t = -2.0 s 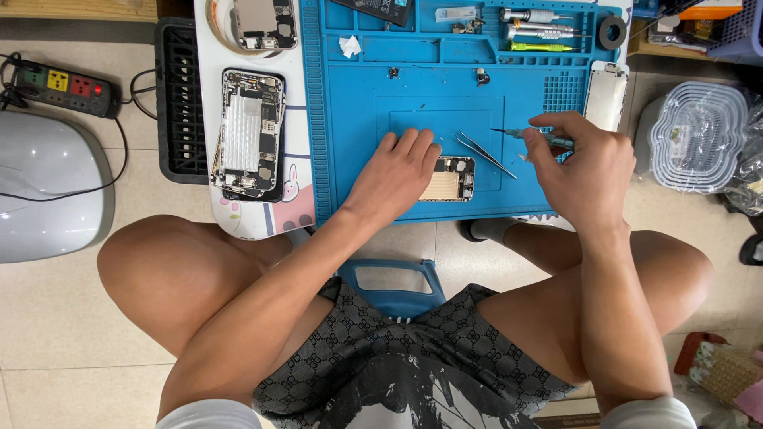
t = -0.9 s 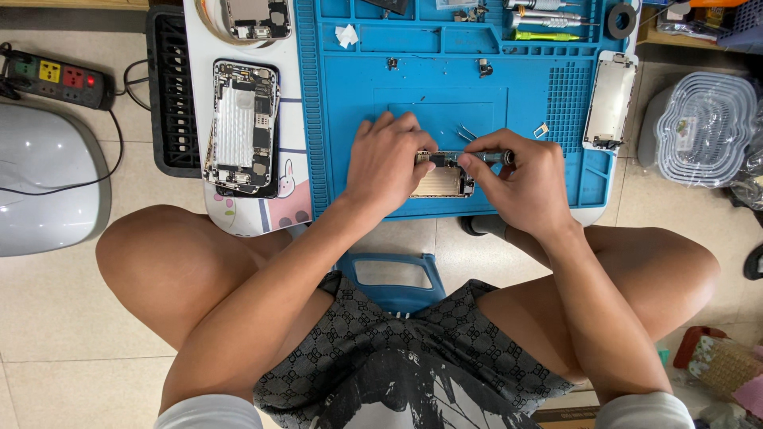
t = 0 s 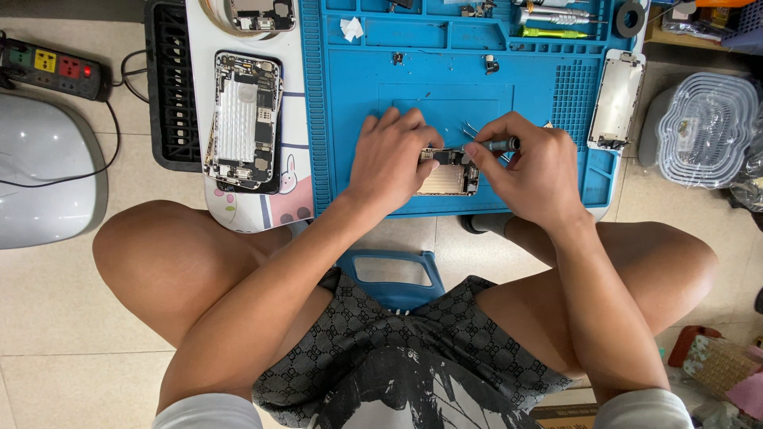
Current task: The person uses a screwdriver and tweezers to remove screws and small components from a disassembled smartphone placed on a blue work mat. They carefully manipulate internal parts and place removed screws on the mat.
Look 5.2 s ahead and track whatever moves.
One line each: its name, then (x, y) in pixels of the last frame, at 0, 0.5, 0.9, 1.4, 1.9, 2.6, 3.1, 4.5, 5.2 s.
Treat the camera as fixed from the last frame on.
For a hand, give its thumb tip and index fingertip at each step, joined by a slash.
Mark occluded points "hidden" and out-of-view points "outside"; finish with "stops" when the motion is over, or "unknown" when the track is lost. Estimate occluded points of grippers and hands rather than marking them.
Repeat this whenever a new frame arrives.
light blue precision screwdriver: (484, 148) (499, 145) (493, 148) (491, 151) (476, 149) (478, 148) (460, 151) hidden (577, 109)
left hand: (431, 165)/(434, 151) (423, 157)/(433, 169) (429, 159)/(433, 164) (428, 173)/(437, 172) (424, 179)/(439, 167) (429, 182)/(439, 165) (427, 183)/(440, 164) (423, 174)/(438, 164) (439, 162)/(438, 161)
right hand: (475, 147)/(482, 143) (489, 143)/(496, 144) (486, 145)/(491, 142) (480, 146)/(486, 144) (464, 148)/(472, 145) (465, 146)/(472, 143) (454, 159)/(461, 143) (449, 151)/(484, 157) (568, 117)/(578, 93)

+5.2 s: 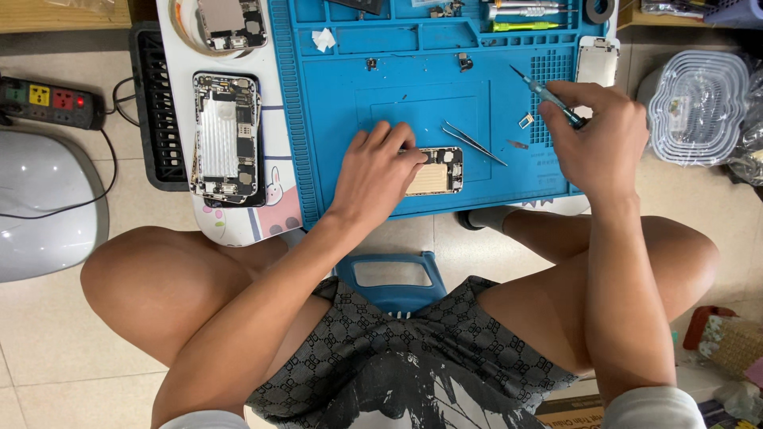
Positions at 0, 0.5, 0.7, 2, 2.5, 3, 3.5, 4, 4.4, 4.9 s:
opened gold smartphone chassis: (418, 172) (420, 172) (418, 170) (420, 153) (428, 156) stops
light blue precision screwdriver: (550, 98) (529, 99) (572, 76) (571, 58) stops
curved metal tweezers: (475, 143) (475, 143) (475, 143) (491, 124) (483, 140) (518, 115) (544, 108) (491, 153) (485, 157) (483, 160)
left hand: (421, 162)/(420, 160) (418, 163)/(421, 140) (417, 164)/(420, 143) (414, 150)/(419, 121) (426, 146)/(436, 123) stops
right hand: (544, 106)/(551, 82) (526, 103)/(530, 93) (567, 79)/(571, 65) (471, 128)/(477, 128) (470, 141)/(470, 129) (531, 191)/(515, 86) (543, 103)/(516, 96) (463, 144)/(457, 133) (460, 148)/(451, 144) (459, 150)/(451, 148)

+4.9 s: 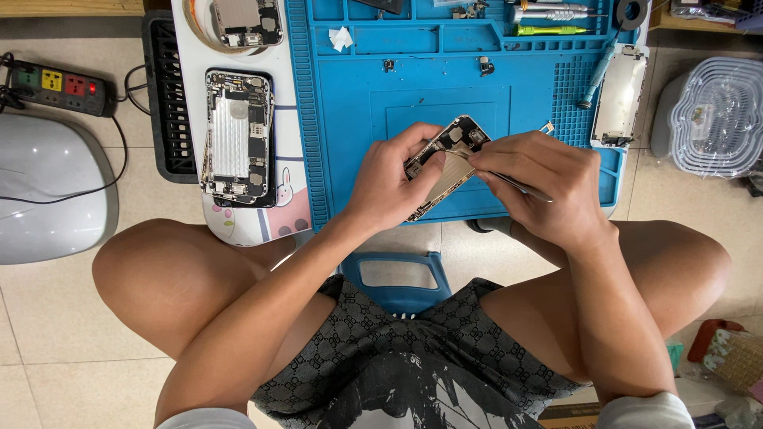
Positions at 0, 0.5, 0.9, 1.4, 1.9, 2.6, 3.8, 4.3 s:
curved metal tweezers: (501, 176) (496, 172) (486, 179) (475, 190) (470, 196) (468, 200) (475, 198) (480, 197)
left hand: (441, 154)/(456, 134) (438, 159)/(454, 134) (437, 149)/(452, 134) (435, 150)/(450, 145) (431, 149)/(445, 145) (432, 151)/(447, 143) (436, 150)/(452, 144) (437, 154)/(454, 145)
right hand: (477, 165)/(468, 163) (471, 164)/(461, 160) (462, 163)/(455, 162) (458, 169)/(454, 170) (454, 176)/(451, 173) (459, 177)/(452, 175) (464, 179)/(456, 177) (467, 177)/(459, 178)

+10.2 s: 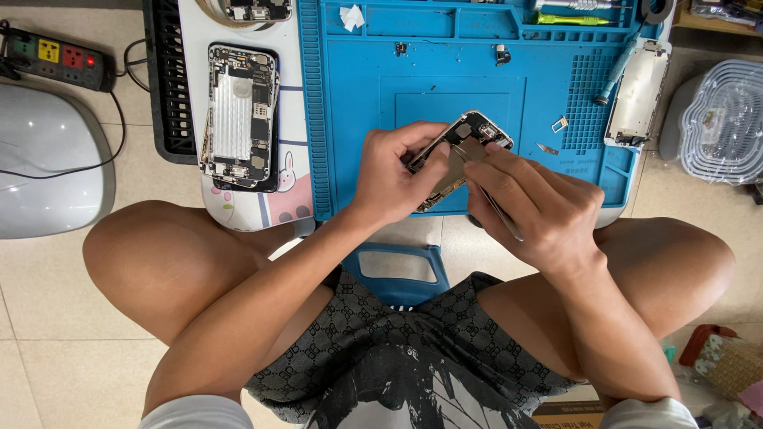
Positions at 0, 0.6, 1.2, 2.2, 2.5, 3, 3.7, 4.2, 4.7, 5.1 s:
opened gold smartphone chassis: (458, 161) (458, 160) (455, 165) (465, 174) (467, 174) (466, 175) (470, 177) (468, 176) stops
curved metal tweezers: (491, 199) (495, 195) (551, 188) (523, 131) (521, 132) (521, 127) (523, 130) (523, 126) (518, 130) (516, 130)
left hand: (443, 148)/(461, 142) (440, 144)/(461, 137) (447, 141)/(465, 132) (452, 153)/(481, 143) (454, 156)/(480, 146) (459, 153)/(478, 144) (465, 163)/(482, 152) stops
right hand: (476, 175)/(470, 174) (478, 171)/(472, 173) (501, 164)/(502, 159) (468, 153)/(503, 140) (469, 152)/(502, 143) (476, 146)/(500, 137) (468, 149)/(501, 142) (470, 141)/(496, 137) (468, 145)/(492, 138) (473, 147)/(495, 141)

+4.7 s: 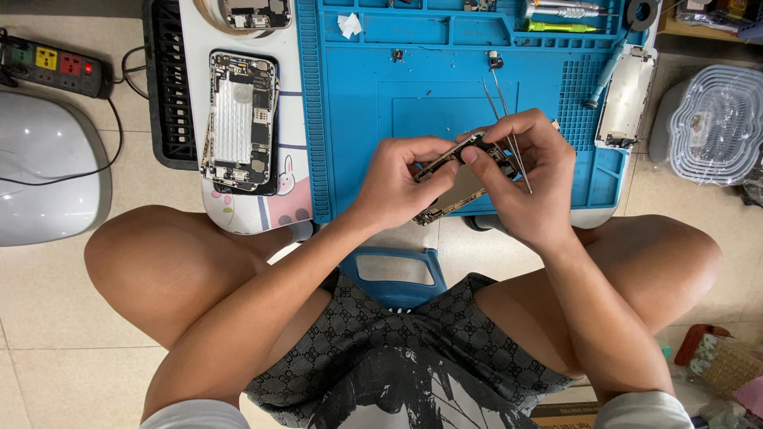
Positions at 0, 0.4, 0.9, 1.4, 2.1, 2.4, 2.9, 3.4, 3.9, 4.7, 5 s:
opened gold smartphone chassis: (460, 179) (458, 180) (461, 185) (459, 182) (454, 181) (447, 185) (444, 183) (449, 161) (439, 163) stops
curved metal tweezers: (509, 133) (508, 134) (514, 137) (509, 134) (512, 134) (517, 131) (502, 138) (516, 124) (523, 109) (495, 85) (516, 78)
left hand: (458, 163)/(471, 155) (457, 164)/(470, 156) (460, 163)/(478, 157) (459, 164)/(473, 153) (451, 169)/(472, 146) (445, 178)/(470, 141) (445, 165)/(460, 157) (459, 191)/(447, 129) (423, 188)/(429, 144) (416, 190)/(425, 141) (393, 187)/(403, 139)
right hand: (461, 148)/(485, 141) (466, 151)/(488, 144) (471, 151)/(491, 143) (472, 156)/(489, 143) (468, 152)/(491, 135) (474, 142)/(497, 131) (460, 156)/(479, 143) (480, 131)/(498, 124) (476, 129)/(503, 111) (493, 104)/(509, 94) (518, 103)/(521, 99)

